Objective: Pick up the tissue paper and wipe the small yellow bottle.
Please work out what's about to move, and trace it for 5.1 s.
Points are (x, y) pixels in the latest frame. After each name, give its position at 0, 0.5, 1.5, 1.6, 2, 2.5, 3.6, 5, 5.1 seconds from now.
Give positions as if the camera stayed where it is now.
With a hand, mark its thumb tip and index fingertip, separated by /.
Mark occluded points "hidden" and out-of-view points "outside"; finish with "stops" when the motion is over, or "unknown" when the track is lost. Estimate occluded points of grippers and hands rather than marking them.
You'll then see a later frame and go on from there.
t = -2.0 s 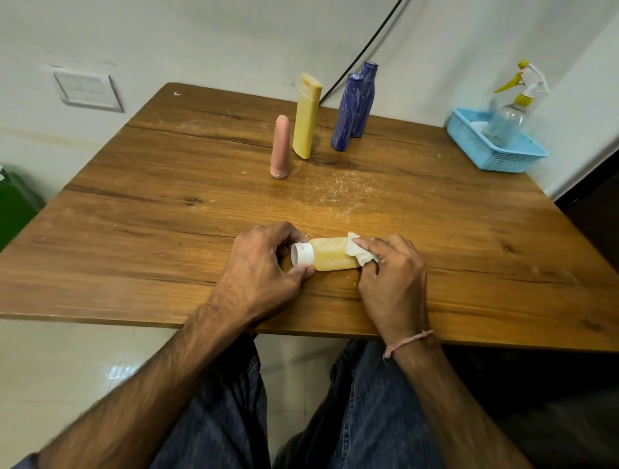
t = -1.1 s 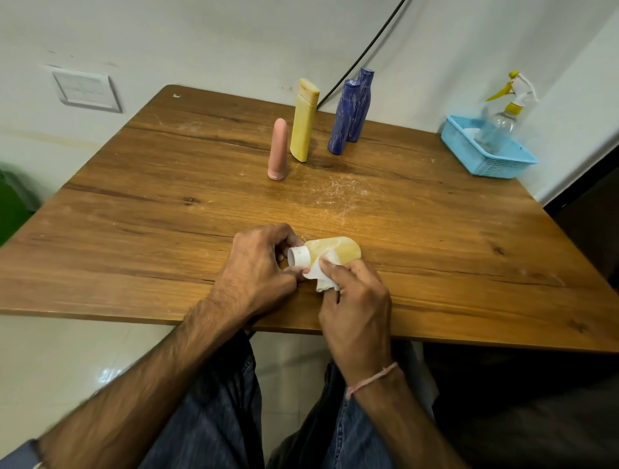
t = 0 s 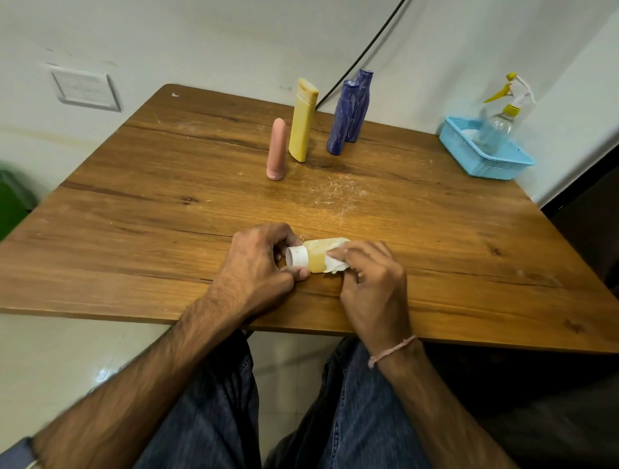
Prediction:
white tissue paper: (336, 262) (358, 238) (331, 239) (334, 242) (334, 241) (330, 239) (329, 234) (359, 241) (361, 239)
left hand: (306, 270)/(298, 249) (308, 270)/(298, 248) (309, 269)/(298, 248) (309, 269)/(298, 248) (310, 270)/(299, 248) (310, 270)/(298, 247) (309, 273)/(297, 251) (306, 268)/(299, 236) (306, 268)/(300, 236)
right hand: (358, 267)/(334, 250) (362, 245)/(353, 226) (342, 259)/(333, 231) (349, 266)/(336, 238) (333, 236)/(336, 231) (321, 237)/(326, 231) (326, 232)/(335, 224) (342, 255)/(351, 231) (358, 248)/(360, 226)

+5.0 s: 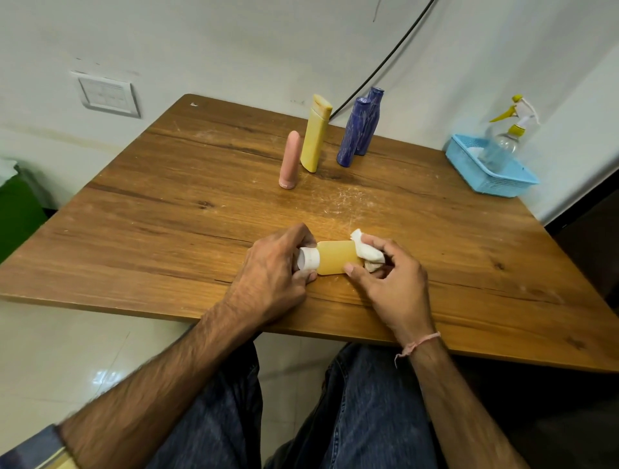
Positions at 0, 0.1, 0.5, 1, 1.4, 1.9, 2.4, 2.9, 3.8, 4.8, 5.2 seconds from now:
small yellow bottle with white cap: (334, 257) (335, 257) (321, 266) (328, 259) (311, 269) (329, 270) (324, 273) (328, 274) (324, 280) (328, 272) (320, 275)
white tissue paper: (368, 250) (369, 249) (323, 248) (352, 255) (329, 264) (356, 268) (339, 267) (346, 262) (328, 259) (336, 249) (326, 253)
left hand: (315, 274)/(310, 244) (316, 274)/(311, 243) (309, 280)/(307, 252) (318, 272)/(304, 243) (311, 287)/(302, 237) (319, 287)/(307, 257) (320, 288)/(308, 266) (321, 293)/(307, 266) (319, 296)/(303, 269) (313, 294)/(305, 265) (305, 290)/(306, 262)
right hand: (351, 264)/(359, 240) (366, 257)/(368, 236) (328, 255)/(323, 237) (363, 261)/(357, 244) (340, 279)/(332, 261) (357, 279)/(359, 261) (344, 285)/(336, 271) (357, 275)/(350, 263) (337, 273)/(325, 263) (342, 254)/(335, 244) (318, 252)/(310, 250)

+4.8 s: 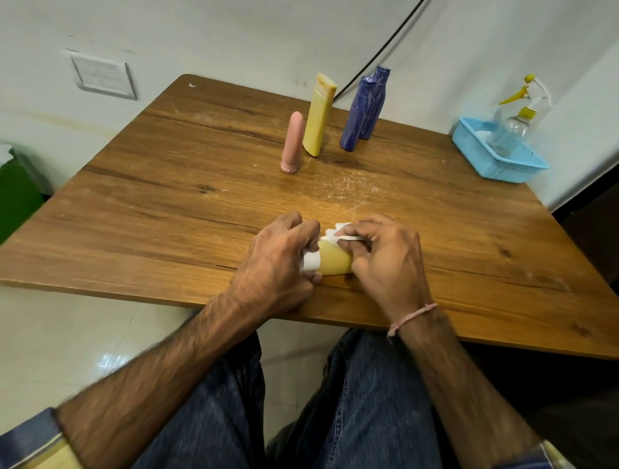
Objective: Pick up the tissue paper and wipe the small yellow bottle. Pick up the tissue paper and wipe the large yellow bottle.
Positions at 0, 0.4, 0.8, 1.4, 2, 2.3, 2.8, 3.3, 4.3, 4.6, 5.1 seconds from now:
small yellow bottle with white cap: (332, 258) (324, 261) (340, 257) (334, 220) (275, 166) (262, 136) (261, 142) stops
large flat yellow bottle: (319, 115) (319, 115) (319, 115) (319, 115) (319, 115) (319, 115) (319, 115) (319, 115) (321, 119) (341, 119) (377, 194)
white tissue paper: (340, 234) (331, 239) (384, 260) (361, 253) (365, 221) (378, 216) (361, 206) (363, 204) (387, 201) (394, 199) (406, 214)
left hand: (317, 280)/(308, 250) (309, 276)/(310, 248) (311, 281)/(307, 251) (316, 248)/(293, 225) (284, 200)/(285, 200) (271, 166)/(265, 172) (270, 168)/(257, 171) (328, 210)/(324, 218) (340, 103)/(321, 87) (366, 115)/(349, 87) (406, 207)/(391, 156)
right hand: (347, 240)/(339, 229) (322, 237)/(313, 235) (374, 253)/(374, 240) (370, 238)/(367, 234) (373, 216)/(378, 209) (390, 213)/(388, 204) (369, 206)/(373, 191) (373, 204)/(373, 195) (392, 200)/(388, 187) (390, 201)/(399, 182) (407, 216)/(415, 202)

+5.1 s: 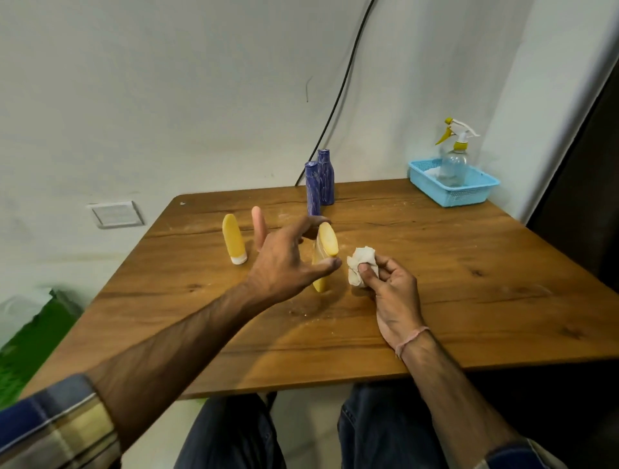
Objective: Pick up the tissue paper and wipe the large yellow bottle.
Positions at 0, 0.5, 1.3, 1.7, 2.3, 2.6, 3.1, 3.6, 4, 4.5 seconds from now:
large flat yellow bottle: (324, 257) (318, 294) (314, 286) (313, 292) (303, 282) (305, 292) (300, 302) (296, 310) (292, 310) (300, 306)
white tissue paper: (362, 265) (327, 268) (310, 228) (315, 253) (339, 266) (352, 278) (321, 300) (309, 297) (301, 291) (276, 310)
left hand: (344, 264)/(326, 225) (337, 288)/(323, 243) (331, 273)/(319, 234) (328, 282)/(316, 245) (313, 293)/(299, 253) (300, 312)/(281, 275) (300, 324)/(273, 295) (298, 331)/(275, 296) (295, 333)/(272, 298) (289, 331)/(269, 302)
right hand: (362, 267)/(367, 252) (316, 272)/(323, 252) (300, 227)/(313, 222) (308, 254)/(319, 248) (333, 270)/(347, 265) (353, 279)/(354, 265) (329, 303)/(318, 290) (310, 305)/(300, 293) (292, 297)/(291, 286) (274, 312)/(271, 302)

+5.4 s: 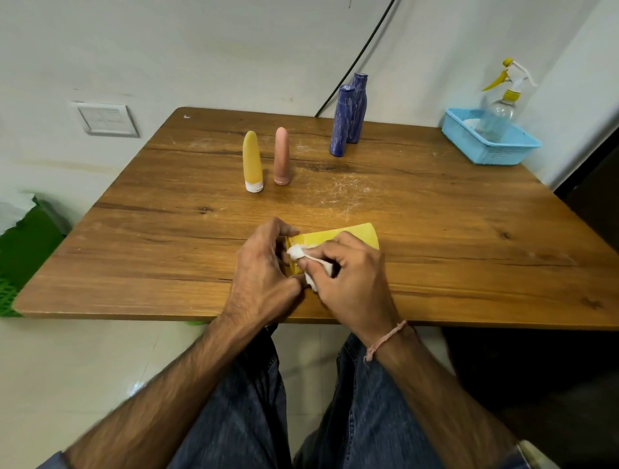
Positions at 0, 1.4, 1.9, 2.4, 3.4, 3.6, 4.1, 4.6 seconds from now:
large flat yellow bottle: (331, 240) (327, 245) (325, 243) (327, 234) (308, 214) (309, 217) (315, 216) (317, 218)
white tissue paper: (309, 261) (331, 250) (348, 235) (350, 219) (320, 241) (326, 226) (296, 230) (307, 256)
left hand: (313, 274)/(297, 238) (318, 266)/(293, 242) (329, 250)/(296, 242) (319, 244)/(293, 263) (316, 246)/(288, 244) (308, 245)/(290, 249) (301, 256)/(293, 258) (289, 231)/(291, 258)
right hand: (316, 252)/(317, 249) (324, 245)/(326, 248) (345, 229)/(346, 234) (339, 218)/(339, 215) (321, 235)/(319, 225) (325, 216)/(322, 204) (301, 234)/(300, 222) (308, 258)/(304, 245)

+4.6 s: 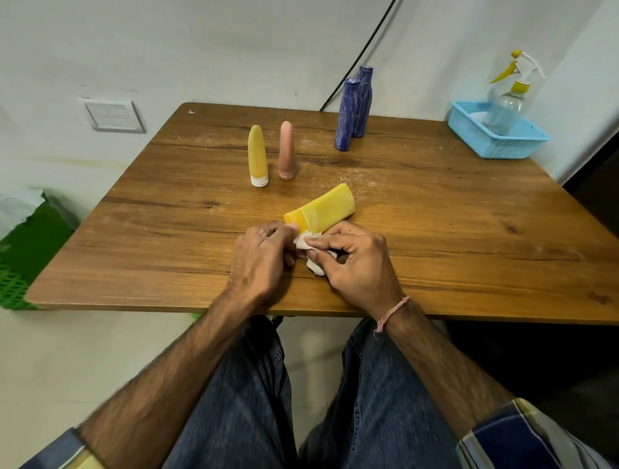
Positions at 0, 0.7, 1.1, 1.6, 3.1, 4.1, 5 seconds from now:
large flat yellow bottle: (322, 212) (322, 221) (330, 218) (341, 226) (334, 228) (337, 224) (324, 210)
white tissue paper: (312, 250) (338, 225) (333, 241) (358, 238) (356, 201) (371, 206) (318, 232)
left hand: (295, 224)/(297, 251) (297, 225)/(302, 253) (297, 225)/(304, 254) (304, 226)/(294, 246) (335, 255)/(308, 228) (331, 239)/(307, 227) (332, 248)/(304, 221)
right hand: (313, 251)/(310, 238) (341, 217)/(337, 208) (334, 231)/(332, 222) (366, 227)/(364, 222) (369, 202)/(360, 191) (379, 203)/(373, 193) (318, 227)/(315, 218)

